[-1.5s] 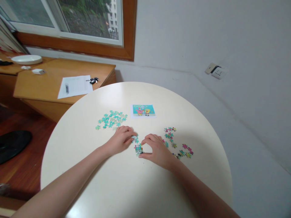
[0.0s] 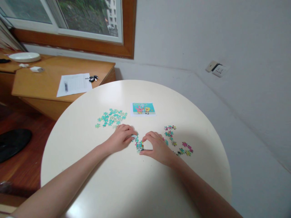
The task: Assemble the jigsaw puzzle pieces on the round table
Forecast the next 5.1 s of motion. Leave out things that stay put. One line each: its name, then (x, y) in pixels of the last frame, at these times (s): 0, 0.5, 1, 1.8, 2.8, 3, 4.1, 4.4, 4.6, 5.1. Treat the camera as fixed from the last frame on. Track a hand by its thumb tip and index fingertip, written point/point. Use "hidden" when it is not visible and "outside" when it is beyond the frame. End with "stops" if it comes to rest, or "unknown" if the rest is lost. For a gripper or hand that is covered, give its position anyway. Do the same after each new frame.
multicolored assembled puzzle section: (140, 146) (139, 146) (140, 146) (139, 148) (138, 154) stops
left hand: (132, 137)/(137, 136) (133, 137)/(137, 135) (132, 136)/(136, 134) (130, 134)/(136, 133) (131, 133)/(136, 132) (131, 133)/(136, 132) stops
right hand: (140, 153)/(143, 143) (140, 153)/(142, 144) (140, 153)/(142, 144) (140, 155)/(142, 145) (139, 154)/(142, 148) (144, 146)/(146, 143) (177, 133)/(178, 135) (175, 139)/(177, 139) (174, 140)/(177, 140) (175, 146)/(175, 145)

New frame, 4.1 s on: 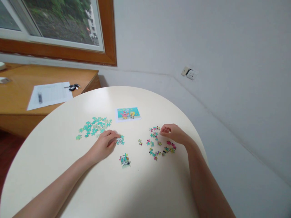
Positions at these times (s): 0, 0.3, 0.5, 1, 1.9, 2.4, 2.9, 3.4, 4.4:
teal and pink puzzle piece: (156, 158) (156, 158) (156, 158) (156, 158) (155, 157) (149, 156) (126, 139) (126, 132) (124, 136)
right hand: (161, 133)/(162, 135) (160, 140)/(162, 139) (159, 140)/(161, 140) (159, 146)/(159, 145) (156, 159)/(155, 153) (150, 159)/(152, 156) (123, 142)/(128, 139) (124, 133)/(128, 132) (123, 134)/(126, 134)

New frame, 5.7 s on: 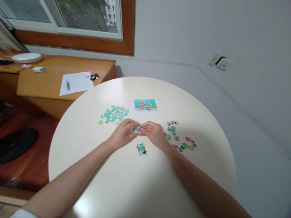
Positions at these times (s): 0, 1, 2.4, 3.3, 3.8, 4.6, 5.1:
left hand: (138, 132)/(141, 126) (139, 133)/(141, 127) (139, 133)/(141, 128) (138, 132)/(140, 129) (133, 128)/(138, 128) stops
right hand: (138, 128)/(141, 128) (138, 129)/(141, 128) (139, 128)/(141, 127) (139, 132)/(137, 132) (139, 129)/(139, 130) (140, 130)/(137, 131) (140, 132)/(137, 133)

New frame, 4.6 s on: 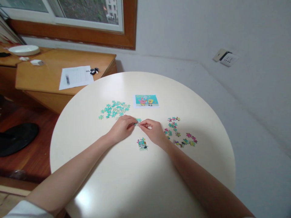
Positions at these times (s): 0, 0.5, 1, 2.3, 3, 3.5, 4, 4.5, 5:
right hand: (141, 126)/(138, 127) (141, 128)/(138, 129) (140, 130)/(135, 132) (141, 130)/(138, 132) (145, 128)/(142, 128) stops

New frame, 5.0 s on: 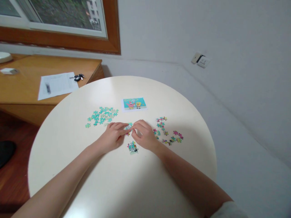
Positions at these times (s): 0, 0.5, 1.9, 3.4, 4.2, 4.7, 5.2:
small teal puzzle section: (129, 127) (129, 127) (130, 126) (133, 125) (121, 133) (120, 138) (119, 140)
left hand: (122, 134)/(133, 132) (123, 133)/(131, 133) (124, 138)/(132, 130) (129, 134)/(135, 129) (118, 141)/(124, 136) (118, 142)/(122, 137) (116, 142)/(117, 136)
right hand: (135, 130)/(131, 132) (134, 129)/(132, 132) (135, 127)/(131, 129) (140, 124)/(137, 125) (158, 133)/(154, 132) (159, 138)/(156, 129) (159, 137)/(153, 134)

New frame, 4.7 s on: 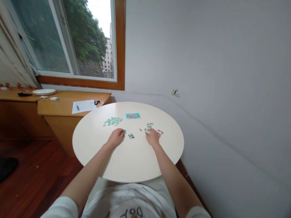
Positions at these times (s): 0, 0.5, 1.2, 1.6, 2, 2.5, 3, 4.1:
right hand: (148, 133)/(147, 129) (148, 132)/(145, 131) (159, 130)/(156, 128) (162, 130)/(161, 128) (162, 131)/(161, 128) (164, 132)/(161, 128) (164, 132)/(162, 132) (148, 134)/(150, 127)

